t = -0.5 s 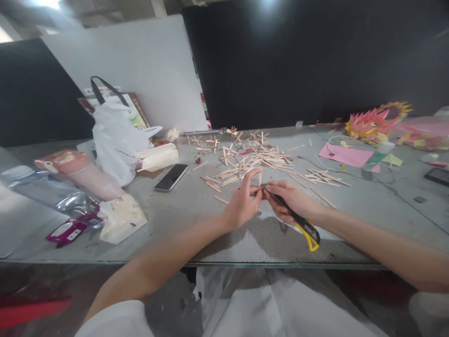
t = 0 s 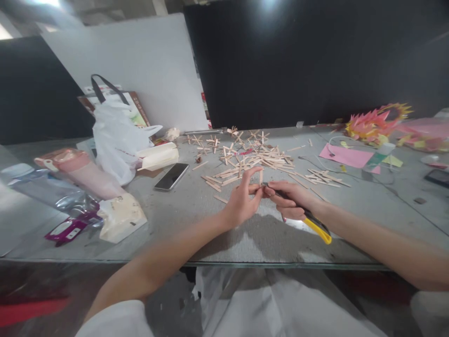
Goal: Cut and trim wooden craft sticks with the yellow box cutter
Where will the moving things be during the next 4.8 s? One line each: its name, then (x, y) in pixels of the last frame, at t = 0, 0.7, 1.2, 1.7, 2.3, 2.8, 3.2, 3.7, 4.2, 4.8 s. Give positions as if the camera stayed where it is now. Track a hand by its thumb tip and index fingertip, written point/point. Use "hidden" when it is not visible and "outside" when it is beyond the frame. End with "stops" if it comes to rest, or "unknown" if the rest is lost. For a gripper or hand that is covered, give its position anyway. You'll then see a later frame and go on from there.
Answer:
yellow and black box cutter: (300, 210) (293, 196) (298, 188) (290, 200) (288, 201) (286, 201) (287, 201) (286, 202) (287, 206) (288, 207)
short wooden craft stick: (261, 181) (268, 183) (268, 192) (260, 185) (251, 179) (257, 180) (257, 179) (258, 181) stops
left hand: (243, 190)/(242, 170) (255, 194)/(244, 170) (253, 193)/(249, 191) (245, 181)/(240, 182) (237, 174)/(235, 181) (245, 186)/(243, 173) (246, 187)/(244, 173) (244, 191)/(245, 174) (241, 192)/(247, 176) (242, 191)/(244, 166)
right hand: (248, 184)/(253, 194) (246, 188)/(251, 192) (250, 182)/(258, 185) (245, 188)/(252, 198) (253, 182)/(256, 187) (249, 190)/(249, 199) (249, 190)/(248, 199) (249, 190)/(250, 199) (250, 193)/(247, 199) (249, 190)/(251, 200)

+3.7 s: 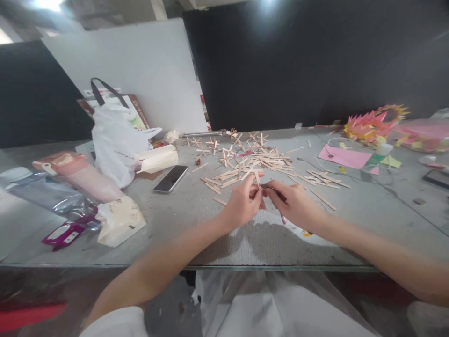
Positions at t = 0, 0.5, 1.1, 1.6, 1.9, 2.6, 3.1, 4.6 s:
yellow and black box cutter: (286, 204) (287, 208) (288, 209) (289, 208) (284, 207) (292, 211) (290, 210) (294, 216)
left hand: (244, 193)/(245, 176) (241, 194)/(247, 178) (242, 193)/(243, 168) (243, 192)/(246, 166) (241, 193)/(247, 166) (243, 199)/(251, 171) (242, 197)/(249, 171) (240, 194)/(246, 168)

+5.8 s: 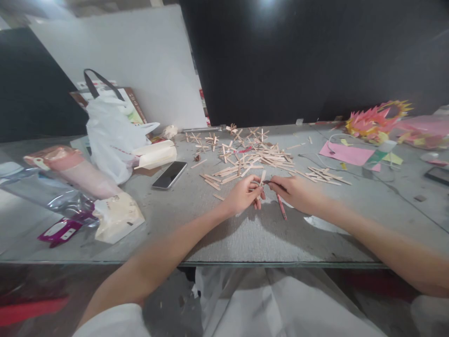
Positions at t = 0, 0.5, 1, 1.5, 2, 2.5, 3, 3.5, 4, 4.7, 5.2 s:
short wooden craft stick: (262, 181) (262, 182) (261, 186) (261, 202) (264, 200) (265, 200) (265, 200) (266, 200) (266, 199) (264, 202) (262, 203)
left hand: (249, 186)/(243, 186) (249, 190)/(245, 187) (251, 194)/(245, 183) (246, 201)/(245, 186) (245, 212)/(246, 197) (249, 212)/(248, 197) (249, 212)/(248, 198) (249, 212)/(247, 197) (248, 212)/(246, 197) (249, 210)/(245, 199) (242, 212)/(247, 197)
right hand: (252, 186)/(253, 193) (251, 188)/(254, 196) (257, 194)/(257, 196) (255, 197)/(258, 198) (260, 196)/(261, 203) (260, 194)/(259, 198) (259, 195)/(259, 199) (260, 195)/(260, 199) (260, 195)/(261, 200) (257, 198)/(256, 201) (259, 194)/(254, 195)

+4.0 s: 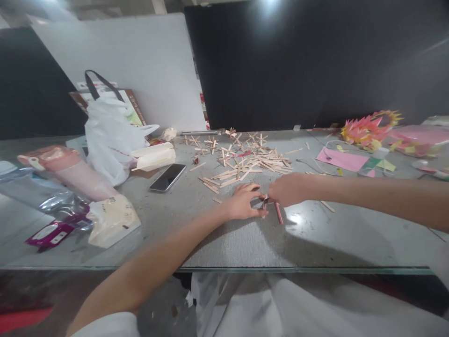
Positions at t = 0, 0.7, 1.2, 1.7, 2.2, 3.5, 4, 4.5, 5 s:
short wooden craft stick: (265, 204) (263, 207) (261, 207) (264, 207) (256, 206) (262, 212) (256, 206) (259, 217) (262, 218)
left hand: (247, 217)/(245, 202) (248, 215)/(244, 204) (241, 216)/(246, 201) (249, 217)/(248, 199) (227, 211)/(238, 208) (223, 202)/(242, 201) (221, 206)/(231, 204) (221, 235)/(236, 230) (230, 226)/(234, 229)

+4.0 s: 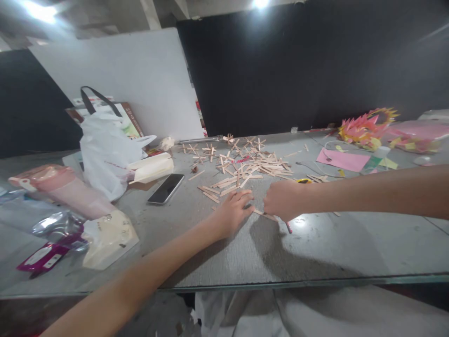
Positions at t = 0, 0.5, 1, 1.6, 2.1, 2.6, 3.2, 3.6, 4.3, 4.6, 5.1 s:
yellow and black box cutter: (286, 195) (289, 197) (281, 204) (286, 194) (294, 188) (289, 197) (297, 188) (297, 207) (300, 219) stops
short wooden craft stick: (260, 213) (263, 225) (267, 226) (265, 217) (271, 192) (272, 204) (264, 186) (265, 187) (269, 186) (270, 187) (272, 188)
left hand: (223, 215)/(234, 212) (226, 246)/(241, 240) (234, 236)/(239, 239) (237, 217)/(235, 221) (250, 197)/(254, 198) (254, 210)/(255, 209) (253, 193)/(244, 191) (247, 190)/(242, 190) (252, 196)/(247, 193) (251, 199)/(250, 189) (252, 199)/(251, 188)
right hand: (261, 211)/(260, 214) (263, 211)/(263, 215) (255, 207)/(265, 211) (258, 195)/(266, 201) (254, 190)/(259, 186) (254, 202)/(261, 203) (261, 184)/(259, 185) (258, 194)/(269, 207) (255, 200)/(262, 213) stops

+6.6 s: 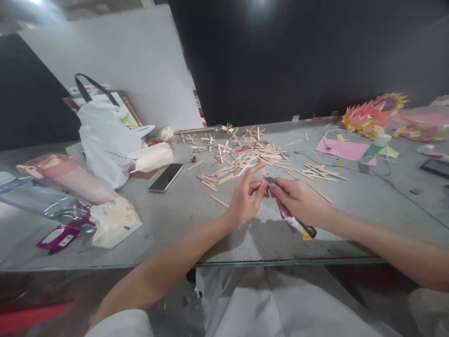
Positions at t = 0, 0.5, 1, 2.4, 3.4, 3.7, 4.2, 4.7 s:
yellow and black box cutter: (290, 208) (291, 209) (292, 210) (299, 210) (294, 211) (294, 214) stops

